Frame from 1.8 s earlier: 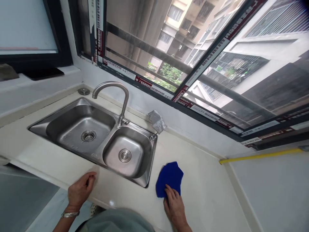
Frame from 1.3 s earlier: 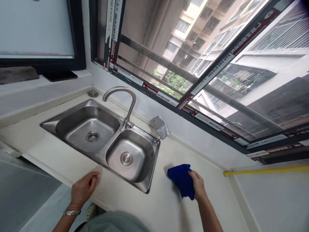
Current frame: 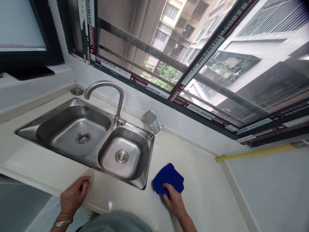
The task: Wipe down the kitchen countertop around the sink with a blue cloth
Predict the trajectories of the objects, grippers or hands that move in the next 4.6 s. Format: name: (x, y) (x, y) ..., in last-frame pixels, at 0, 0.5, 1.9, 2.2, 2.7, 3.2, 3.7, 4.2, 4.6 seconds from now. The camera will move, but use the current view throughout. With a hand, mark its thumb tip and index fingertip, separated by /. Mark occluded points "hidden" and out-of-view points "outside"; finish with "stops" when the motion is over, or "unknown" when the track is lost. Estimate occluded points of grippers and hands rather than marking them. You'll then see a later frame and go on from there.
blue cloth: (168, 179) (171, 176) (165, 143) (167, 140) (163, 149) (161, 186) (163, 185) (165, 156) (163, 158)
right hand: (166, 192)/(162, 186) (166, 174)/(168, 165) (157, 141)/(157, 138) (157, 139)/(157, 135) (155, 148)/(155, 142) (152, 192)/(148, 180) (155, 195)/(149, 182) (157, 157)/(155, 149) (155, 157)/(156, 150)

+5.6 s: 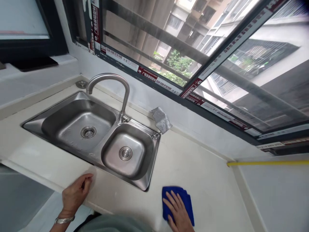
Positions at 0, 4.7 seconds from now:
blue cloth: (178, 205) (187, 170)
right hand: (169, 215)/(163, 200) (180, 161)/(185, 156)

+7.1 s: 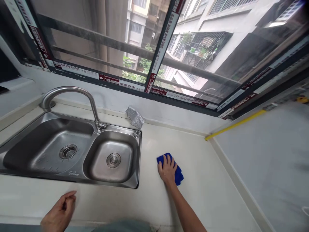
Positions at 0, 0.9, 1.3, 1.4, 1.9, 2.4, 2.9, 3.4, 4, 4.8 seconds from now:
blue cloth: (170, 168) (159, 193) (153, 162) (153, 157) (152, 141) (154, 137) (150, 140) (146, 151) stops
right hand: (161, 163)/(165, 156) (151, 201)/(147, 186) (145, 163)/(145, 154) (145, 157)/(145, 149) (145, 137)/(148, 133) (145, 134)/(148, 128) (142, 139)/(141, 135) (138, 154)/(135, 152) (136, 152)/(135, 151) (138, 152)/(135, 148)

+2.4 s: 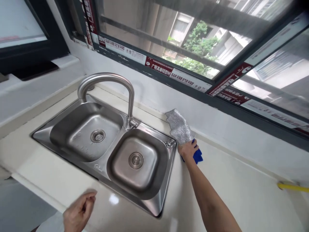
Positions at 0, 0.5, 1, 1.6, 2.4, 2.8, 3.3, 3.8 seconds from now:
blue cloth: (193, 152) (186, 155) (179, 170) (178, 167) (179, 169) (176, 203) outside (179, 212)
right hand: (180, 143)/(186, 136) (175, 150)/(175, 144) (168, 169)/(164, 164) (166, 165)/(164, 162) (169, 166)/(165, 160) (166, 203)/(161, 192) outside/(159, 225) (169, 215)/(163, 198)

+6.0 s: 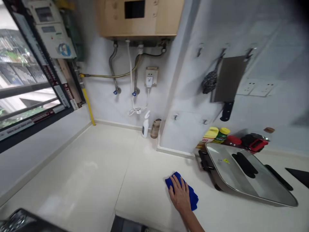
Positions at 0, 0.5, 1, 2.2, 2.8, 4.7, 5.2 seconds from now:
blue cloth: (182, 191) (200, 191) (197, 190) (185, 190) (187, 189) (308, 228) outside
right hand: (171, 188)/(171, 177) (189, 187)/(189, 176) (209, 220)/(211, 205) (185, 199)/(187, 187) (179, 187)/(179, 174) (286, 207)/(294, 205) (266, 218)/(274, 212)

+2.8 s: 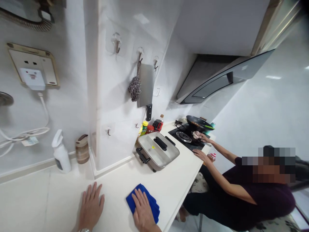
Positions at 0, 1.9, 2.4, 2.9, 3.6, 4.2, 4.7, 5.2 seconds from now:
blue cloth: (143, 204) (185, 163) (185, 178) (165, 200) (148, 213) (131, 187) (136, 177) (137, 175)
right hand: (136, 209)/(132, 195) (178, 159)/(179, 155) (178, 173)/(178, 167) (153, 199)/(156, 185) (172, 199)/(167, 197) (170, 200)/(167, 198) (212, 206)/(207, 200) (189, 204)/(185, 200)

